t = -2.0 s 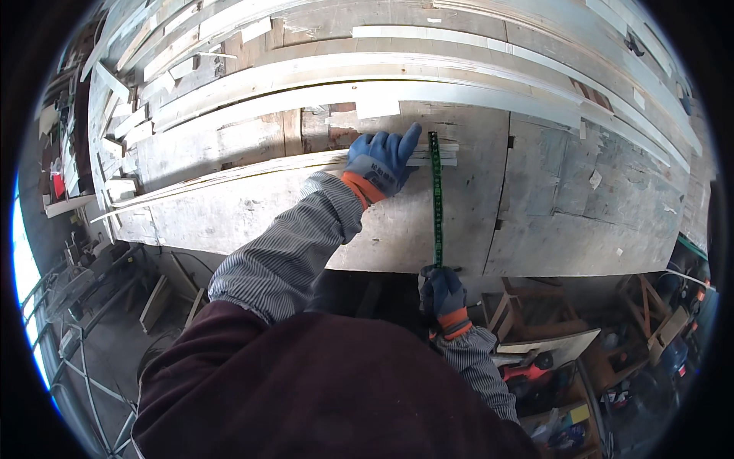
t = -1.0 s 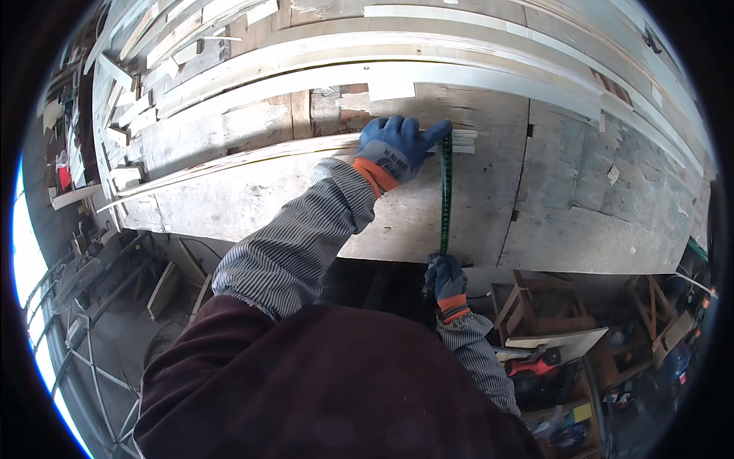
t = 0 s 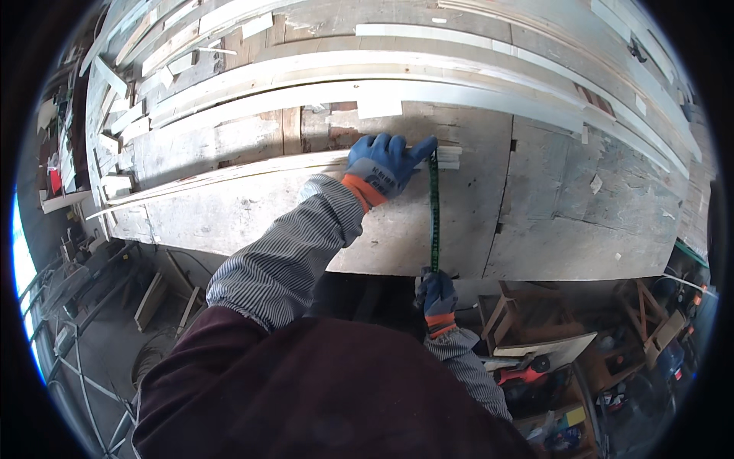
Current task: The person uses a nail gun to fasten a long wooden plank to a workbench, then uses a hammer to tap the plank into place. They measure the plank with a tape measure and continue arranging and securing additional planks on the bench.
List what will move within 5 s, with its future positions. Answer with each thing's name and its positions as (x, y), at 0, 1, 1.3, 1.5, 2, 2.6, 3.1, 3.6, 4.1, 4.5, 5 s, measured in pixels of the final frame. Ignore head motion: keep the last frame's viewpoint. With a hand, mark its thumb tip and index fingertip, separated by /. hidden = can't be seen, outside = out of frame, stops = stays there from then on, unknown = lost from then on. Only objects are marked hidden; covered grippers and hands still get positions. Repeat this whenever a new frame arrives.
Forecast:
black tape measure with green blade: (427, 287) (431, 32) (364, 10) stops
bundle of thin wooden strips: (275, 165) (221, 179) (232, 185) (220, 182) (216, 210) (240, 213) (245, 205) (241, 225) (260, 232) (277, 227) (322, 181)
long pale wooden strip: (252, 174) (211, 188) (220, 193) (206, 192) (209, 209) (231, 213) (234, 204) (231, 223) stops
left hand: (413, 173)/(429, 139) (419, 164)/(435, 136) (423, 163)/(436, 136) (425, 160)/(437, 135) (399, 208)/(383, 176) (357, 199)/(353, 205) (358, 208)/(357, 209) (308, 214)/(328, 208) (323, 195)/(335, 192) (372, 213)/(371, 180) (405, 212)/(410, 208)
right hand: (435, 275)/(425, 271) (474, 13)/(451, 15) (441, 43)/(445, 32) (457, 164)/(452, 131) (451, 195)/(446, 166) (451, 217)/(451, 183) (440, 211)/(446, 183) (462, 217)/(462, 193) (534, 241)/(539, 218) (554, 248)/(564, 217) (576, 224)/(590, 186)

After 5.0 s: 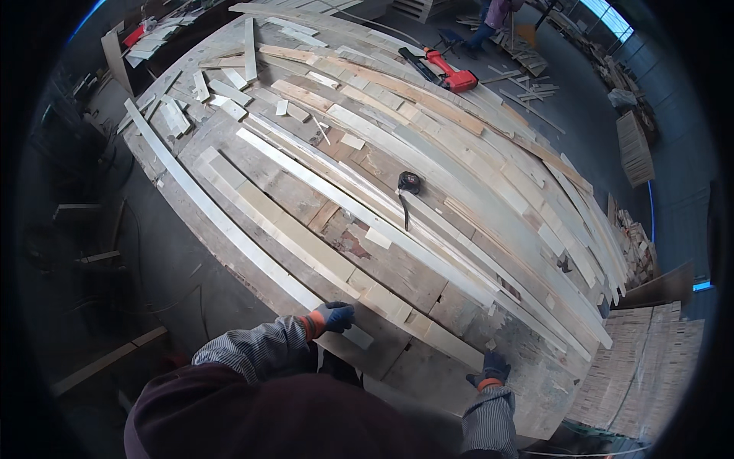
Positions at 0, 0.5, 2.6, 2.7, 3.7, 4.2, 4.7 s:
bundle of thin wooden strips: (321, 255) (340, 264) (340, 264) (340, 264) (395, 287) (389, 294) (371, 279)
left hand: (353, 307)/(354, 310) (336, 221)/(328, 204) (333, 221)/(324, 206) (333, 232)/(328, 215) (354, 272)/(369, 256) (326, 271)/(342, 252) (331, 270)/(344, 246)
right hand: (467, 374)/(487, 350) (399, 299)/(422, 288) (437, 284)/(444, 257) (430, 290)/(437, 263) (420, 320)/(433, 301) (509, 356)/(511, 353) (498, 340)/(495, 338)

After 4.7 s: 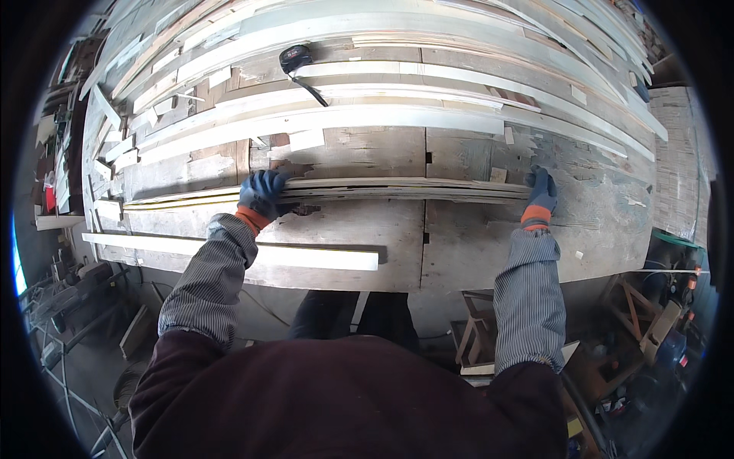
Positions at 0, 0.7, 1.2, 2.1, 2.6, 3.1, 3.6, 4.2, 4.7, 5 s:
black tape measure with green blade: (295, 59) (295, 59) (295, 59) (436, 240) (445, 228) (466, 265) (436, 325) (515, 307) (522, 247) (517, 225)
bundle of thin wooden strips: (333, 188) (335, 189) (284, 193) (323, 191) (372, 176) (329, 171) (329, 171) (329, 171) (334, 183) (337, 187)
left hand: (295, 206)/(287, 173) (326, 213)/(315, 170) (392, 194)/(386, 180) (387, 194)/(385, 184) (381, 198)/(374, 166) (424, 256)/(426, 221) (415, 310)/(417, 297) (514, 297)/(509, 298) (481, 206)/(483, 163) (483, 204)/(484, 172)
right hand: (540, 170)/(535, 167) (417, 196)/(413, 173) (341, 113)/(349, 81) (434, 263)/(438, 226) (431, 231)/(446, 213) (449, 271)/(470, 247) (440, 322)/(423, 303) (493, 320)/(490, 304) (527, 224)/(516, 220) (517, 203)/(504, 206)

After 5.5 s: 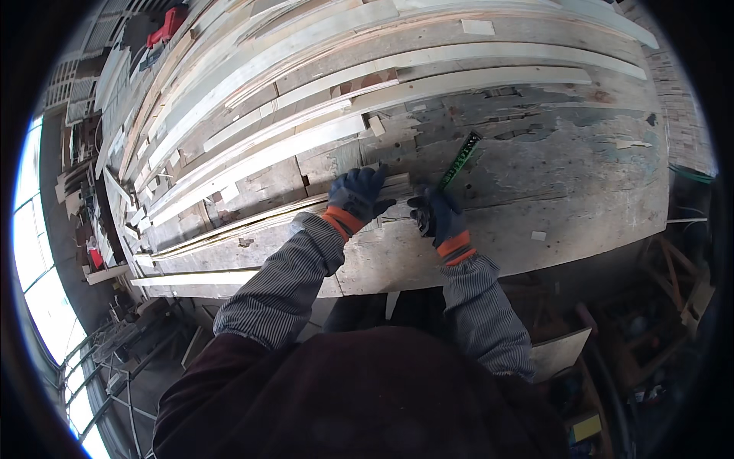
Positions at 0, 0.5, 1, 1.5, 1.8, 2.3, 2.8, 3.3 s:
black tape measure with green blade: (425, 216) (425, 223) (428, 264) (427, 263) (420, 260) (412, 259) (412, 224) (417, 219)
bundle of thin wooden strips: (281, 213) (279, 213) (275, 217) (274, 217) (271, 217) (266, 215) (268, 218) (272, 217)
right hand: (429, 188)/(417, 189) (428, 200)/(419, 199) (423, 271)/(415, 259) (416, 250)/(412, 253) (408, 234)/(406, 248) (408, 233)/(401, 244) (409, 196)/(405, 196) (414, 191)/(407, 195)

